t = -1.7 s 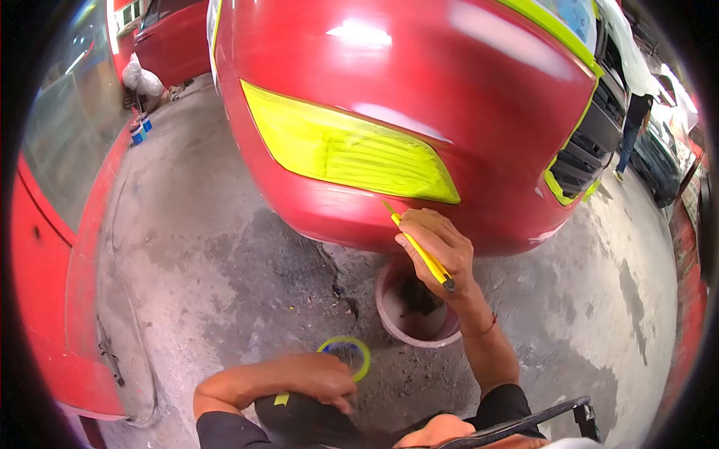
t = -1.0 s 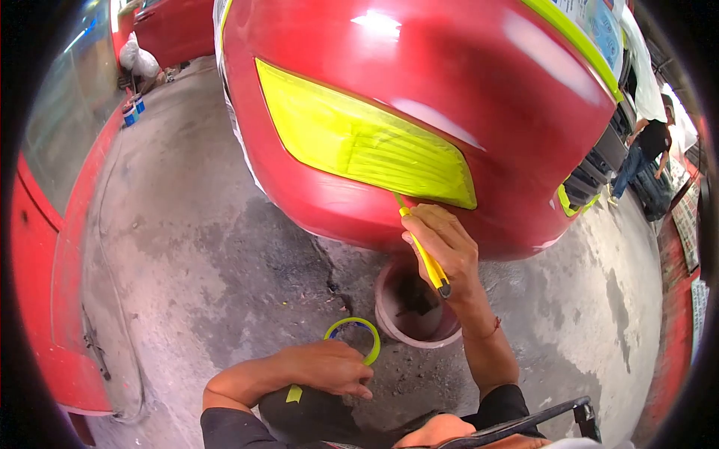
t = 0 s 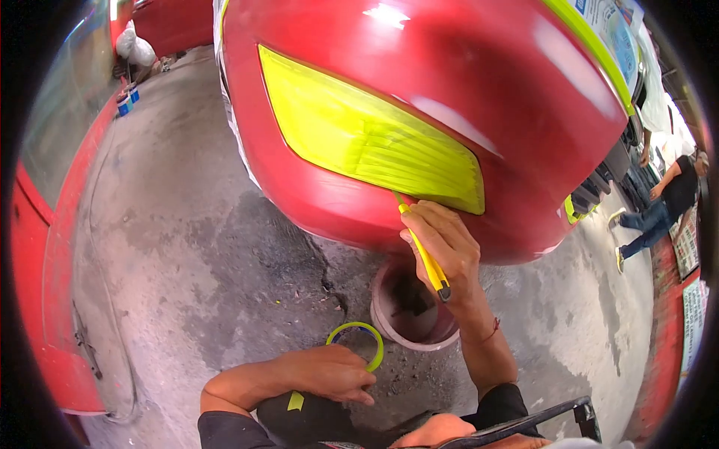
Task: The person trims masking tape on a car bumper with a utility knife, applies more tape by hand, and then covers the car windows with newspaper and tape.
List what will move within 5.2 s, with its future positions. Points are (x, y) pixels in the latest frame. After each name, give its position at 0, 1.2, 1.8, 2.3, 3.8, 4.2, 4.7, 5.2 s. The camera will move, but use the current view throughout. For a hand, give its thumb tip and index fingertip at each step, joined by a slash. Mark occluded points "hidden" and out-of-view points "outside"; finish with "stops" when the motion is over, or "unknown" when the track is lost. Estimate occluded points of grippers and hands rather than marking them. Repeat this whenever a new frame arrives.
yellow utility knife: (426, 253) (455, 260) (476, 265) (492, 264) (342, 261) (360, 263) (383, 270) (414, 278)
roll of neon yellow masking tape: (355, 347) (354, 343) (352, 344) (349, 331) (282, 329) (287, 329) (294, 328) (298, 328)
left hand: (369, 404)/(354, 388) (374, 402)/(357, 386) (373, 402)/(358, 385) (374, 390)/(357, 376) (307, 357)/(311, 363) (313, 357)/(314, 364) (319, 356)/(321, 362) (323, 355)/(322, 362)
right hand: (406, 239)/(407, 218) (438, 245)/(442, 223) (459, 249)/(464, 229) (475, 248)/(481, 229) (334, 236)/(313, 219) (353, 240)/(332, 218) (373, 243)/(358, 224) (400, 253)/(394, 230)

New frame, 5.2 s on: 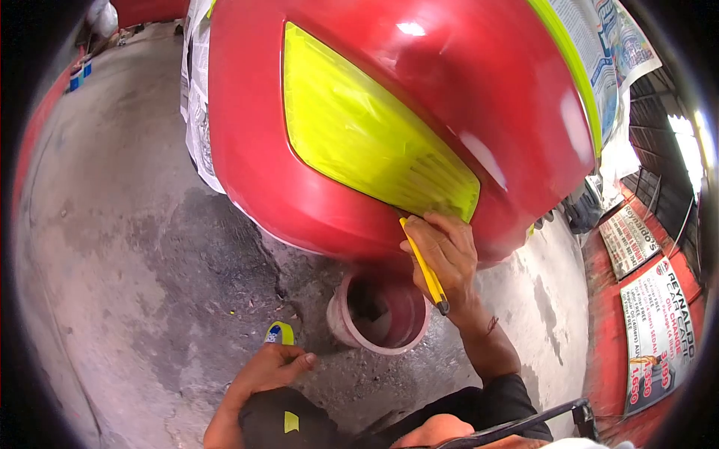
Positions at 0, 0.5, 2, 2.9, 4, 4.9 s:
yellow utility knife: (425, 267) (451, 271) (465, 347) (465, 344) (469, 343) (468, 325)
roll of neon yellow masking tape: (280, 335) (281, 332) (237, 265) (387, 259) (430, 222) (359, 252)
left hand: (314, 360)/(308, 369) (311, 355)/(307, 366) (292, 243)/(244, 206) (414, 270)/(407, 264) (452, 245)/(464, 217) (409, 215)/(413, 184)
right hand: (406, 247)/(409, 225) (427, 259)/(433, 239) (460, 350)/(458, 337) (468, 346)/(464, 336) (470, 346)/(465, 337) (457, 331)/(455, 320)

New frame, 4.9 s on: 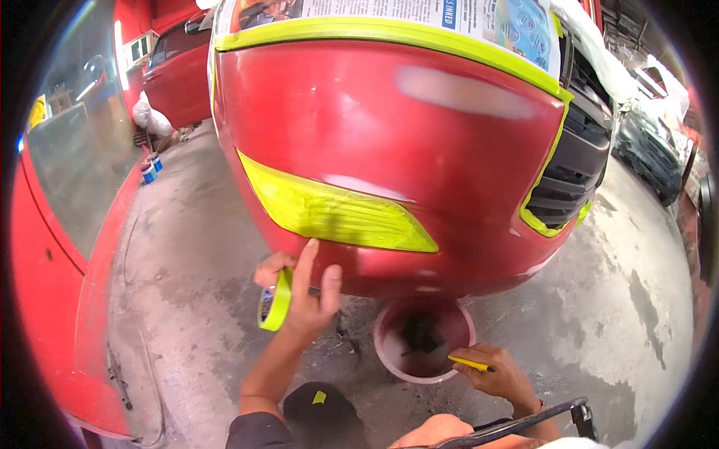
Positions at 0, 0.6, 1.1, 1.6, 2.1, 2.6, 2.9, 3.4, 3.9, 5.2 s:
yellow utility knife: (472, 364) (451, 363) (460, 370) (467, 373) (475, 376) (469, 375) (458, 375) (455, 370) (458, 366) (463, 366)
roll of neon yellow masking tape: (275, 299) (343, 262) (332, 271) (343, 288) (327, 288) (347, 281) (252, 276) (227, 246) (259, 252) (270, 278)
left hand: (337, 265)/(321, 241) (401, 251)/(390, 211) (399, 258)/(373, 213) (409, 275)/(397, 238) (384, 260)/(381, 239) (404, 260)/(395, 223) (318, 238)/(278, 204) (300, 234)/(276, 194) (321, 213)/(295, 196) (340, 252)/(313, 222)
right hand: (457, 370)/(454, 358) (438, 370)/(434, 356) (447, 375)/(444, 361) (452, 376)/(449, 363) (462, 381)/(460, 366) (452, 381)/(450, 368) (443, 381)/(441, 369) (441, 378)/(440, 367) (446, 373)/(443, 360) (450, 373)/(447, 360)

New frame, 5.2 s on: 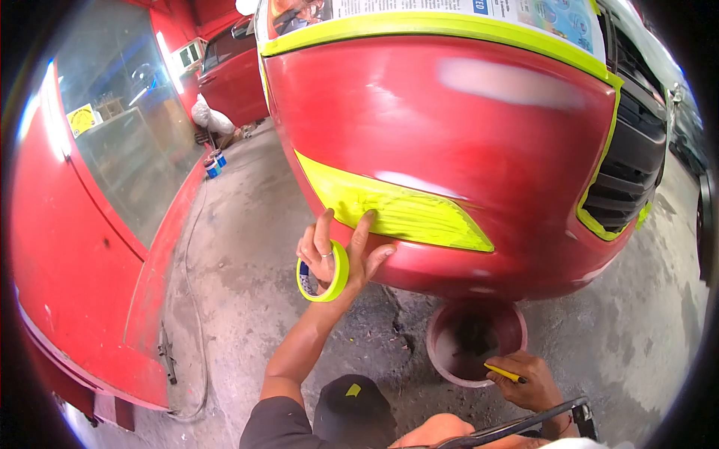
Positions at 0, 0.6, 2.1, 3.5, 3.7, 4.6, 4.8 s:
yellow utility knife: (506, 374) (508, 378) (509, 385) (511, 378) (508, 376) (491, 376) (449, 378)
roll of neon yellow masking tape: (322, 271) (382, 281) (330, 277) (342, 264) (305, 272) (293, 244) (287, 209)
left hand: (393, 248)/(367, 218) (445, 266)/(432, 232) (386, 253)/(368, 224) (420, 238)/(328, 212) (373, 233)/(292, 225) (310, 214)/(291, 193) (305, 180)/(288, 159)
right hand: (491, 379)/(491, 365) (496, 382)/(496, 369) (494, 388)/(496, 374) (497, 382)/(496, 367) (493, 382)/(493, 369) (491, 387)/(493, 379) (469, 373)/(474, 365)

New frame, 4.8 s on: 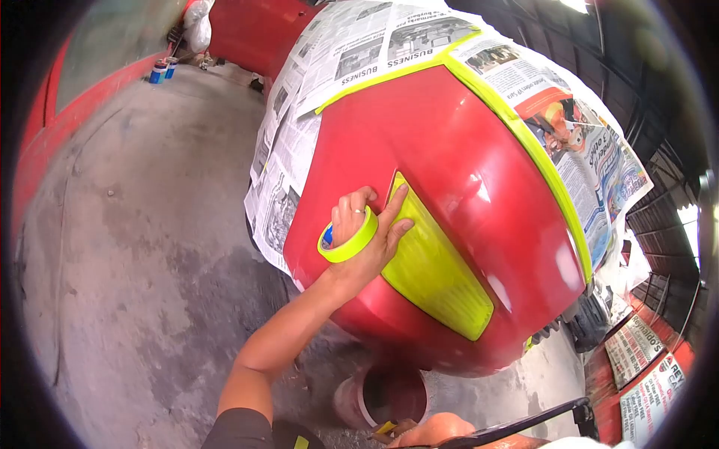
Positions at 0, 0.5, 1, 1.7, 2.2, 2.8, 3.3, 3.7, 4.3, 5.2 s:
yellow utility knife: (384, 428) (378, 421) (391, 424) (391, 426) (392, 427) (388, 427) (384, 424) (389, 426) (399, 425) (345, 441)
roll of neon yellow masking tape: (347, 235) (345, 217) (297, 306) (337, 305) (320, 317) (348, 321) (350, 318) (340, 322) (289, 374) (274, 394)
left hand: (398, 224)/(402, 193) (401, 202)/(396, 178) (356, 283)/(351, 261) (389, 286)/(382, 253) (371, 293)/(371, 265) (402, 311)/(387, 277) (403, 312)/(392, 277) (395, 313)/(379, 278) (333, 401)/(319, 398) (301, 406)/(291, 417)
right hand: (408, 425)/(407, 418) (379, 426)/(377, 418) (384, 430)/(380, 422) (383, 432)/(380, 423) (383, 435)/(379, 425) (379, 433)/(375, 423) (376, 432)/(372, 422) (381, 433)/(378, 424) (387, 431)/(386, 422) (339, 448)/(335, 442)

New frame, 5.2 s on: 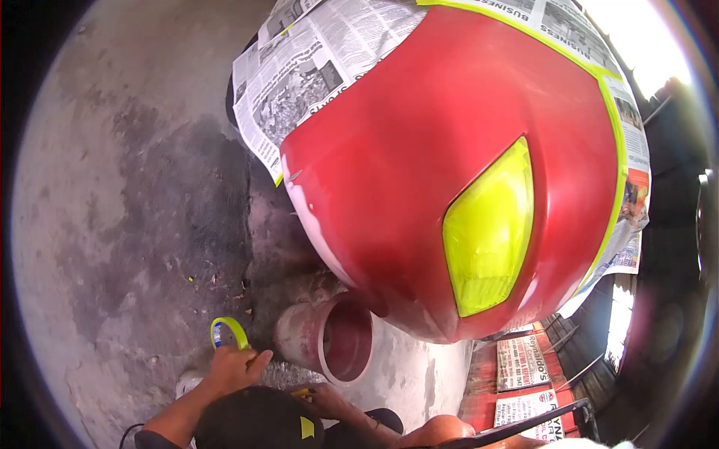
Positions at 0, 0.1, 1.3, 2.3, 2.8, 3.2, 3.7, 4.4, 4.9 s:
yellow utility knife: (301, 393) (301, 395) hidden (374, 381) (397, 391) (448, 404) (491, 438) (505, 433) hidden
roll of neon yellow masking tape: (229, 335) (229, 335) (229, 337) (383, 375) (297, 371) outside (543, 406) (648, 255) (599, 180)
left hand: (266, 357)/(249, 368) (266, 359)/(249, 370) (270, 361)/(254, 370) (372, 408)/(362, 406) (295, 415)/(280, 405) outside (546, 444)/(535, 440) (640, 279)/(640, 278) (595, 190)/(594, 185)
right hand: (295, 403)/(289, 393) (293, 402)/(287, 393) (298, 398)/(290, 392) (378, 395)/(371, 385) (398, 408)/(393, 397) (452, 418)/(445, 410) (494, 446)/(487, 442) (505, 435)/(500, 445) outside

